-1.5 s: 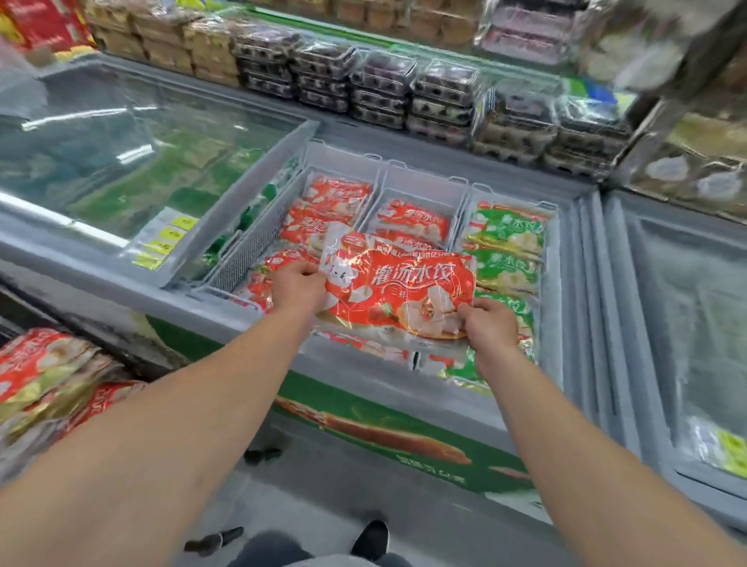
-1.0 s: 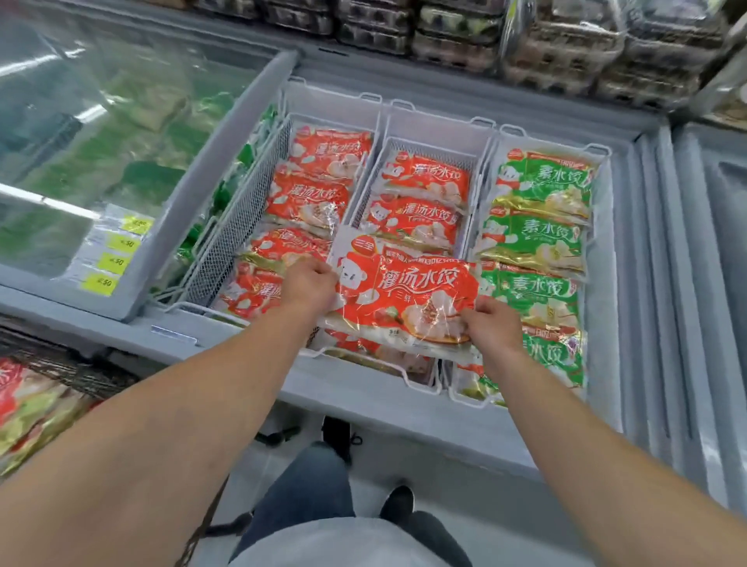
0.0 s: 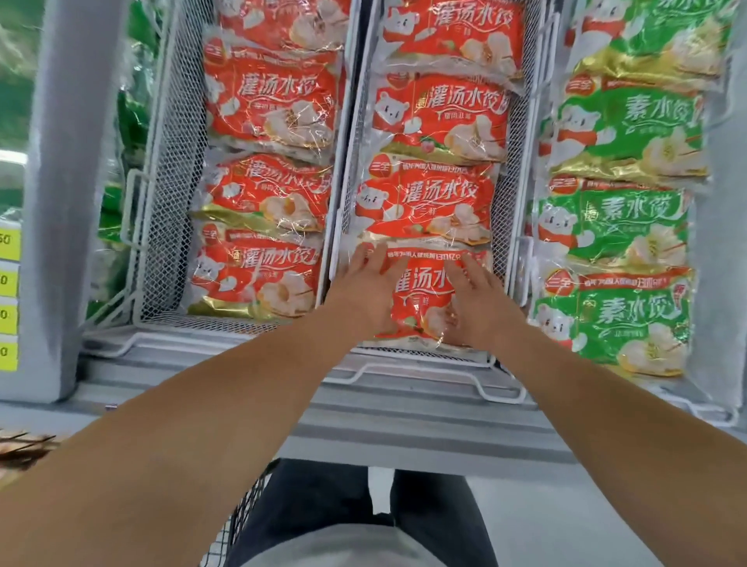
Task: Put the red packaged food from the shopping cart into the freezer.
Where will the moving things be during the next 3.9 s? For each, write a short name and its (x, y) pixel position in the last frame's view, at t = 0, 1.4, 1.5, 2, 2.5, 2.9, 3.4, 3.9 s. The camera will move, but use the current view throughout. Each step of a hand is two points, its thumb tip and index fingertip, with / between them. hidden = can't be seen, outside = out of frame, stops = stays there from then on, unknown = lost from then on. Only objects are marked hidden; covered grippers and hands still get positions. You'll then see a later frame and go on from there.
red dumpling bag with silver edge: (123, 454) (123, 454) (123, 454) (123, 454) (123, 454) (124, 460) (148, 444) (164, 466)
left hand: (401, 326)/(402, 254) (275, 541)/(208, 492) outside/(151, 553) outside outside (113, 529)/(107, 529) (131, 519)/(140, 513) (132, 562)/(137, 553)
right hand: (431, 321)/(451, 259) (365, 516)/(358, 443) outside/(278, 504) outside outside/(101, 531) (128, 487)/(121, 460) (157, 461)/(145, 425) (132, 437)/(150, 424)

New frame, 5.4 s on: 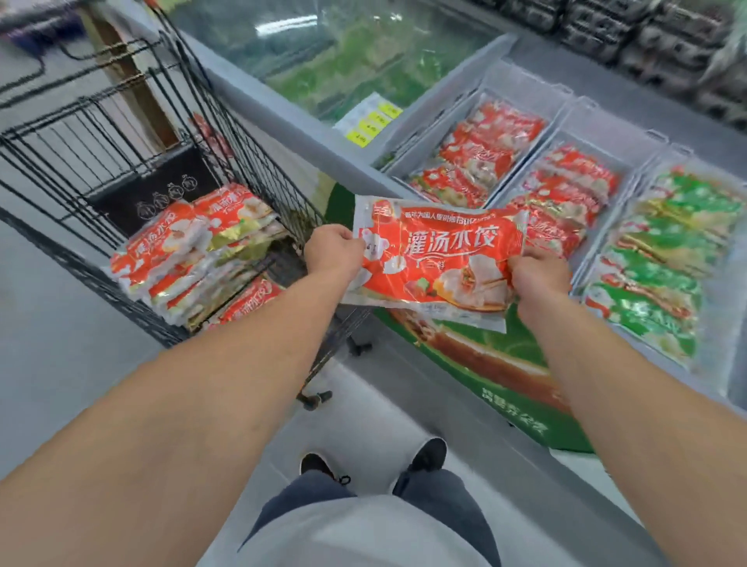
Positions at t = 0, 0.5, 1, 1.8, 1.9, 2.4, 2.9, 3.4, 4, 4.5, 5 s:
red dumpling bag with silver edge: (434, 260) (584, 247) (565, 231) (549, 220) (546, 225) (537, 235) (536, 221) stops
left hand: (355, 242)/(361, 249) (524, 207)/(520, 214) (521, 191)/(526, 190) (532, 193)/(534, 175) (538, 209)/(544, 185) (517, 227)/(533, 201) (546, 206)/(540, 185) (534, 196)/(526, 168) (368, 225)/(343, 192) (196, 288)/(169, 278) (217, 300)/(198, 303)
right hand: (509, 266)/(499, 260) (667, 265)/(666, 259) (627, 248)/(633, 239) (579, 216)/(596, 208) (560, 221)/(580, 207) (544, 245)/(566, 221) (561, 226)/(577, 211) (579, 231)/(597, 202) (415, 234)/(426, 199) (240, 272)/(248, 238) (256, 281)/(259, 265)

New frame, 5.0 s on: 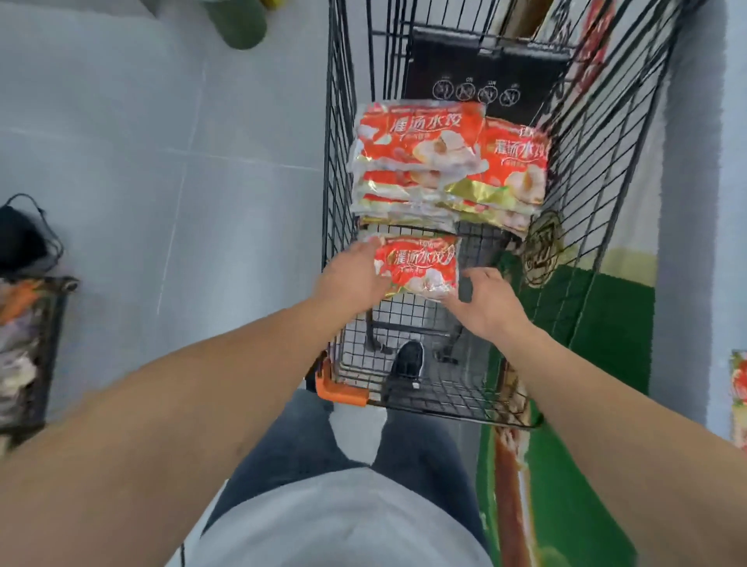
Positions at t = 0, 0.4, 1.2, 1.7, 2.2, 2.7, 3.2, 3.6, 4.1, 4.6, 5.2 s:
red dumpling bag with gold edge: (414, 264) (412, 264) (445, 281) (442, 275) (499, 316) outside outside outside outside outside outside
left hand: (396, 278)/(381, 252) (401, 278)/(383, 268) (390, 267)/(378, 263) (394, 259)/(392, 259) (413, 285)/(411, 280) (656, 510)/(659, 531) outside outside outside outside outside
right hand: (444, 295)/(465, 272) (445, 294)/(454, 280) (482, 293)/(487, 293) (495, 284)/(494, 282) (578, 389)/(575, 391) outside outside outside outside outside outside

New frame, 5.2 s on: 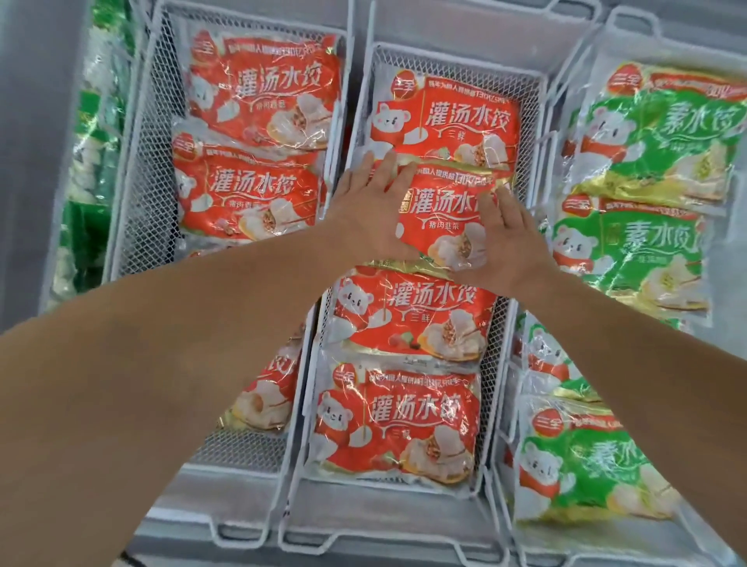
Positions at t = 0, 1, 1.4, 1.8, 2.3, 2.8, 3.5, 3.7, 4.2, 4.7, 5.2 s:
left hand: (420, 254)/(410, 158) outside outside outside outside outside outside outside outside outside outside
right hand: (449, 273)/(485, 188) outside/(358, 523) outside outside outside outside outside outside outside outside outside

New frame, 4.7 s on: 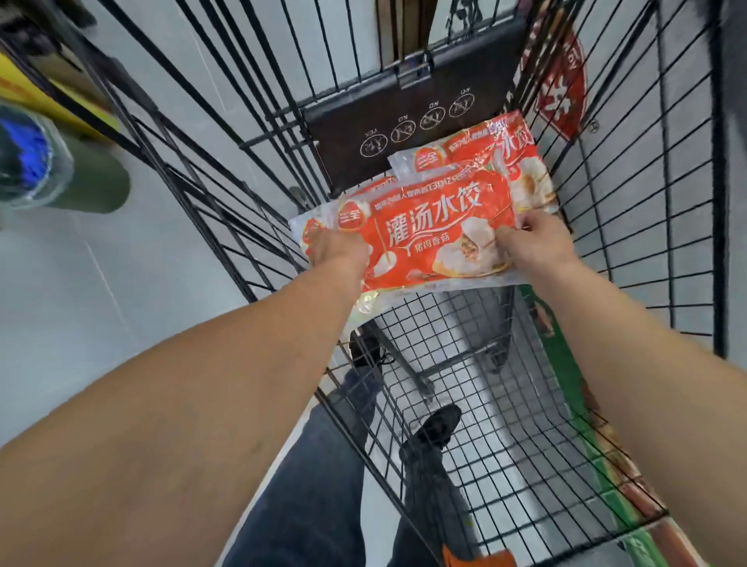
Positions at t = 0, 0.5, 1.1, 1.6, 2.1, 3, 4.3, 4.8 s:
red dumpling bag with clear silver edge: (426, 230) (576, 293) outside outside outside outside outside outside
left hand: (343, 242)/(333, 240) (484, 238)/(491, 241) outside outside outside outside outside outside
right hand: (498, 228)/(499, 229) (656, 351)/(645, 343) outside outside outside outside outside outside

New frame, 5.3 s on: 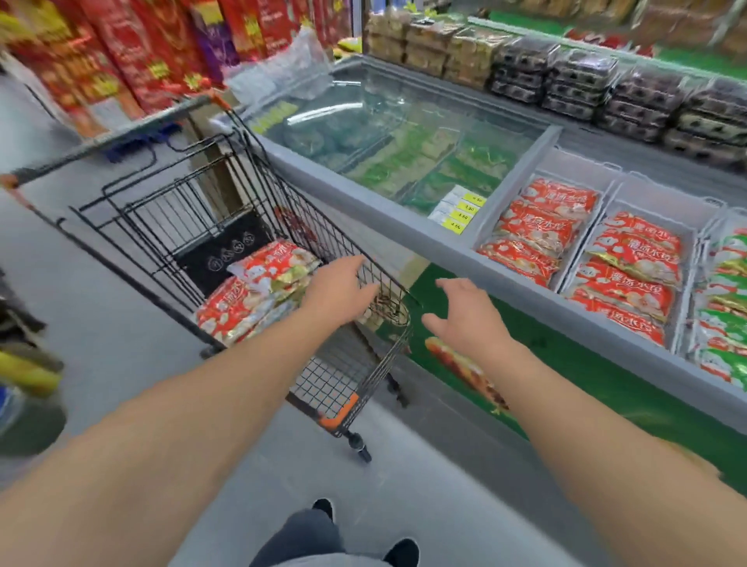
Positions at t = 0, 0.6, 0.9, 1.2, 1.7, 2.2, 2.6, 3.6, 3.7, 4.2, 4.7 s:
red dumpling bag with gold edge: (274, 267) (274, 267) (274, 267) (274, 267) (274, 267) (268, 264) (265, 283) (270, 270) (269, 264) (294, 265) (406, 364)
left hand: (374, 282)/(362, 255) (160, 284)/(156, 266) (155, 267)/(156, 256) (192, 259)/(192, 255) (220, 269)/(220, 270) (241, 268)/(236, 275) (230, 284)/(231, 283) (215, 238)/(214, 249) (207, 227)/(211, 240) (205, 203)/(199, 216) (316, 290)/(312, 308)
right hand: (425, 315)/(439, 279) (211, 302)/(234, 277) (209, 289)/(229, 272) (232, 282)/(250, 268) (256, 291)/(273, 286) (261, 283)/(264, 285) (279, 263)/(289, 268) (295, 268)/(288, 267) (289, 262)/(280, 262) (301, 291)/(290, 284) (456, 432)/(450, 429)

